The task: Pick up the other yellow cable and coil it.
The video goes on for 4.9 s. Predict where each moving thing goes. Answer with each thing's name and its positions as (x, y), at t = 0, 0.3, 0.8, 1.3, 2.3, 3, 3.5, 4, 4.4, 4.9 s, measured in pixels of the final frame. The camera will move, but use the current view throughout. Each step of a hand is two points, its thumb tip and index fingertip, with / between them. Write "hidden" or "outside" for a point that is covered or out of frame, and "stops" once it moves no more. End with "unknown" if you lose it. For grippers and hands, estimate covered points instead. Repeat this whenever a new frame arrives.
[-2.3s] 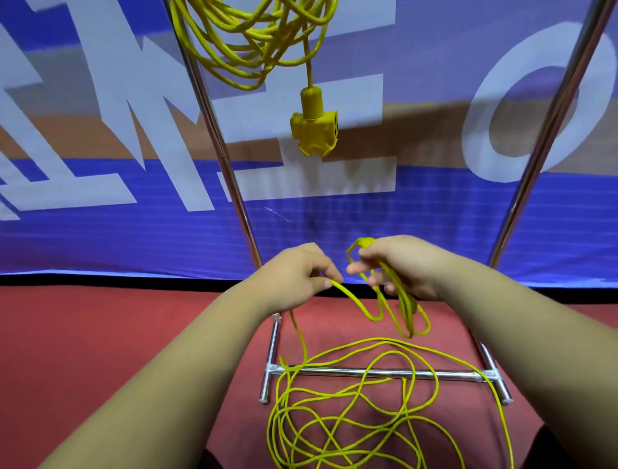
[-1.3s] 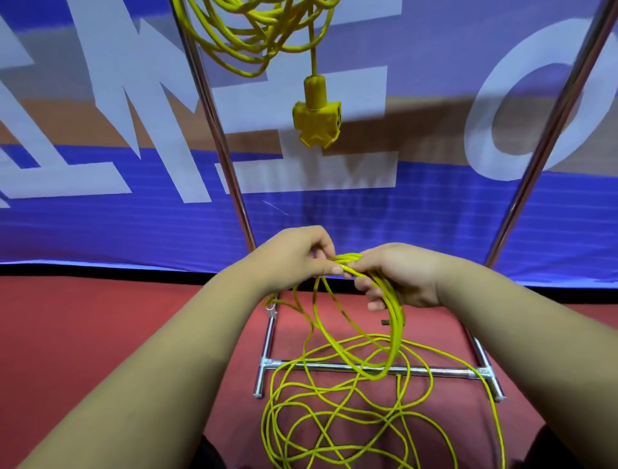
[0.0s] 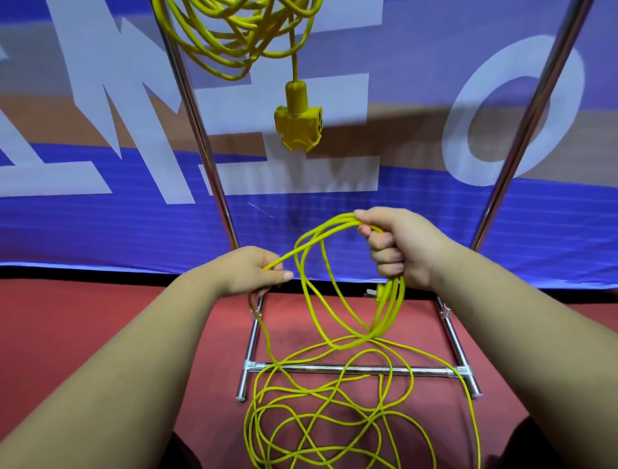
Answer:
yellow extension cable: (386, 305) (410, 268) (409, 289) (414, 286) (371, 321) (363, 324) (390, 327) (391, 323) (392, 326) (397, 324)
left hand: (293, 274)/(272, 282) (245, 291)/(227, 308) (237, 232)/(237, 237) (227, 257)/(207, 278) (331, 277)/(313, 278) (326, 280)/(321, 262) (278, 297)/(275, 300) (315, 264)/(326, 248) (317, 270)/(315, 248) (316, 268)/(309, 270)
right hand: (358, 213)/(369, 229) (425, 179)/(431, 195) (399, 199)/(402, 214) (424, 205)/(426, 214) (331, 257)/(340, 261) (317, 270)/(321, 281) (331, 258)/(334, 269) (331, 264)/(338, 286) (328, 258)/(336, 271) (335, 262)/(337, 280)

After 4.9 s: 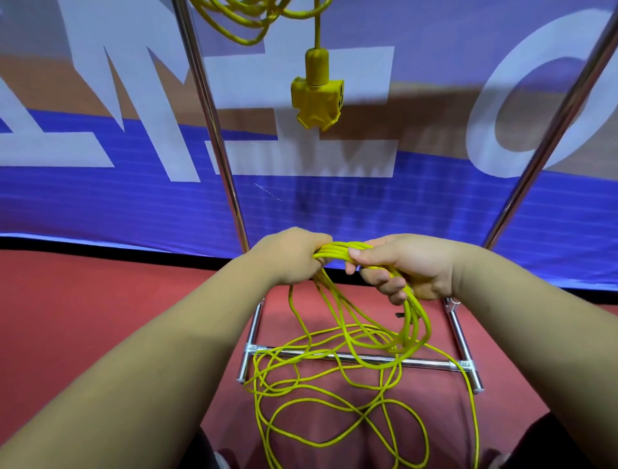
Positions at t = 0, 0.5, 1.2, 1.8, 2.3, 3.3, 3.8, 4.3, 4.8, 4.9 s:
yellow extension cable: (410, 319) (385, 314) (372, 298) (404, 274) (423, 182) (411, 268) (427, 266) (393, 329) (425, 340) (419, 338)
left hand: (326, 256)/(319, 258) (309, 234)/(306, 234) (311, 288)/(314, 290) (299, 222)/(313, 220) outside (269, 271)/(273, 269) (304, 269)/(291, 264) (342, 282)/(334, 269) (291, 267)/(309, 266) (306, 289)/(328, 285)
right hand: (348, 251)/(349, 270) (338, 230)/(352, 253) (356, 199)/(361, 225) (404, 169)/(404, 199) (440, 6)/(442, 56) (446, 165)/(453, 187) (444, 168)/(429, 185) (341, 270)/(345, 276) (352, 272)/(352, 289) (347, 273)/(347, 289)

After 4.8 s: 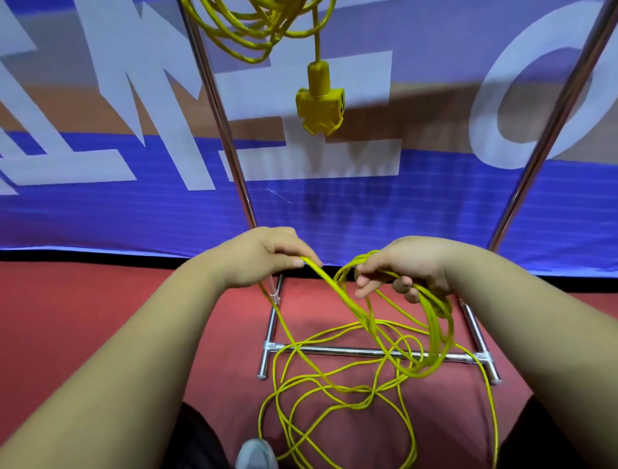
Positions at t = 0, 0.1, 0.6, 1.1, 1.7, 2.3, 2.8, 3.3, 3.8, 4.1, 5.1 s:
yellow extension cable: (433, 327) (427, 326) (394, 320) (398, 320) (416, 313) (408, 306) (425, 250) (417, 277) (402, 310) (408, 309) (412, 310)
left hand: (304, 263)/(320, 262) (318, 283)/(339, 279) (334, 256)/(320, 253) (342, 272)/(333, 268) (316, 281)/(323, 288) (309, 269)/(311, 266) (272, 276)/(264, 289) (334, 270)/(333, 273) (343, 260)/(325, 258) (315, 253)/(309, 270) (323, 256)/(323, 253)
right hand: (361, 267)/(362, 282) (357, 267)/(358, 283) (336, 252)/(337, 272) (344, 258)/(341, 279) (351, 244)/(367, 259) (362, 228)/(375, 239) (433, 160)/(442, 171) (409, 187)/(410, 198) (347, 256)/(347, 261) (350, 249)/(354, 258) (351, 243)/(361, 264)

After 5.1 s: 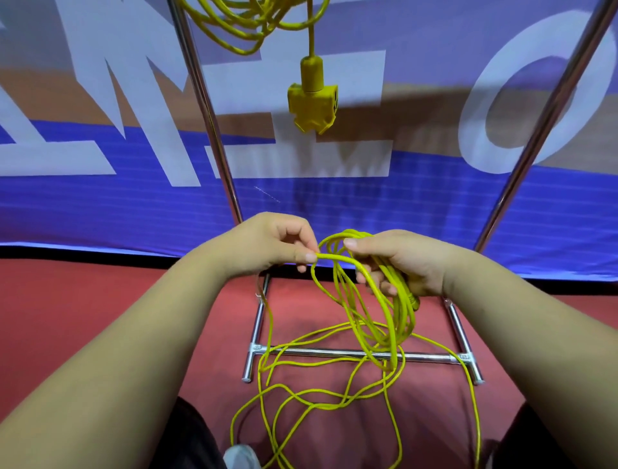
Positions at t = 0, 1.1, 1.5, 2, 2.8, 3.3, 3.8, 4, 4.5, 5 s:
yellow extension cable: (404, 314) (405, 322) (401, 323) (394, 318) (415, 295) (420, 282) (418, 281) (406, 273) (407, 278) (413, 274)
left hand: (314, 258)/(313, 255) (311, 254)/(304, 247) (290, 233)/(285, 228) (308, 252)/(311, 248) (269, 341)/(279, 346) (290, 254)/(285, 270) (321, 243)/(315, 232) (317, 268)/(320, 246) (308, 275)/(313, 266) (260, 237)/(261, 220)
right hand: (343, 245)/(352, 266) (332, 267)/(359, 285) (335, 254)/(358, 275) (336, 238)/(355, 265) (379, 209)/(387, 228) (401, 190)/(403, 212) (390, 205)/(399, 218) (399, 196)/(405, 209) (387, 206)/(393, 218) (388, 198)/(392, 214)

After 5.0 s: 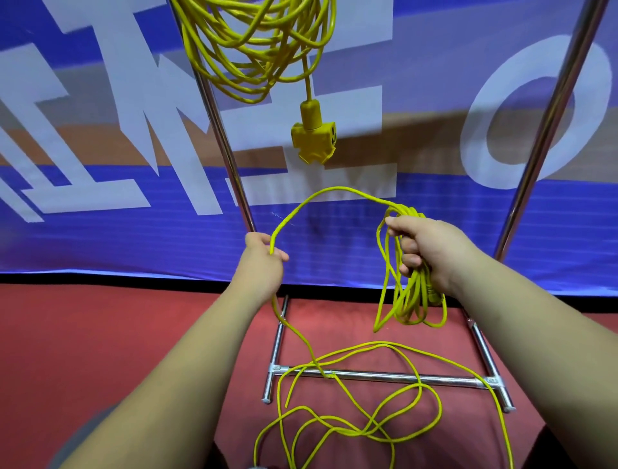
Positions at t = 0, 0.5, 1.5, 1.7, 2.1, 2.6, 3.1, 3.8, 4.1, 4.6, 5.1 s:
yellow extension cable: (415, 290) (384, 320) (382, 325) (387, 322) (386, 323) (393, 315) (397, 327) (405, 336) (406, 337) (405, 332) (400, 318)
left hand: (271, 258)/(272, 243) (311, 260)/(307, 233) (344, 286)/(366, 291) (322, 286)/(328, 283) (326, 299)/(326, 298) (330, 261)/(329, 259) (336, 280)/(327, 270) (327, 279)/(332, 251) (337, 286)/(340, 267) (336, 271)/(341, 268) (334, 248)/(333, 247)
right hand: (387, 218)/(391, 234) (353, 264)/(353, 272) (361, 258)/(366, 269) (357, 270)/(358, 273) (343, 266)/(351, 273) (348, 249)/(348, 262) (336, 251)/(352, 271) (336, 272)/(351, 284) (341, 277)/(339, 278) (343, 272)/(354, 282) (345, 258)/(341, 263)

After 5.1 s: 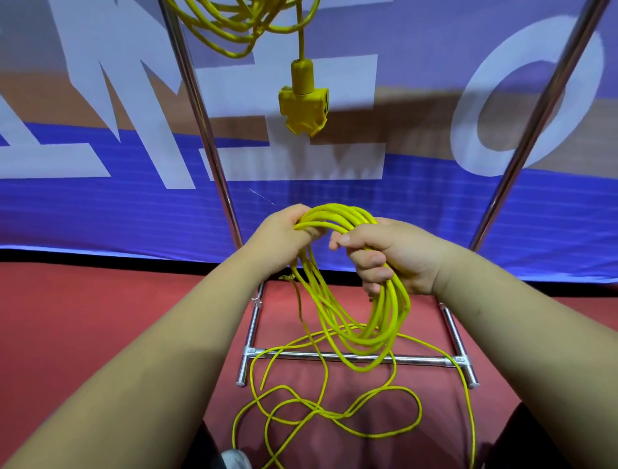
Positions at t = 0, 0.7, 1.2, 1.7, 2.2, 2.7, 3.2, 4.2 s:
yellow extension cable: (390, 305) (419, 269) (416, 267) (388, 289) (376, 289) (382, 305) (374, 326) (389, 287)
left hand: (322, 230)/(320, 229) (350, 330)/(331, 284) (321, 262)/(315, 276) (322, 244)/(314, 231) (275, 292)/(282, 297) (329, 302)/(347, 297) (321, 285)/(306, 291) (281, 271)/(274, 284)
right hand: (336, 241)/(332, 245) (407, 167)/(399, 167) (415, 175)/(411, 175) (347, 221)/(358, 233) (360, 214)/(362, 223) (349, 245)/(356, 255) (325, 270)/(335, 278) (369, 200)/(383, 211)

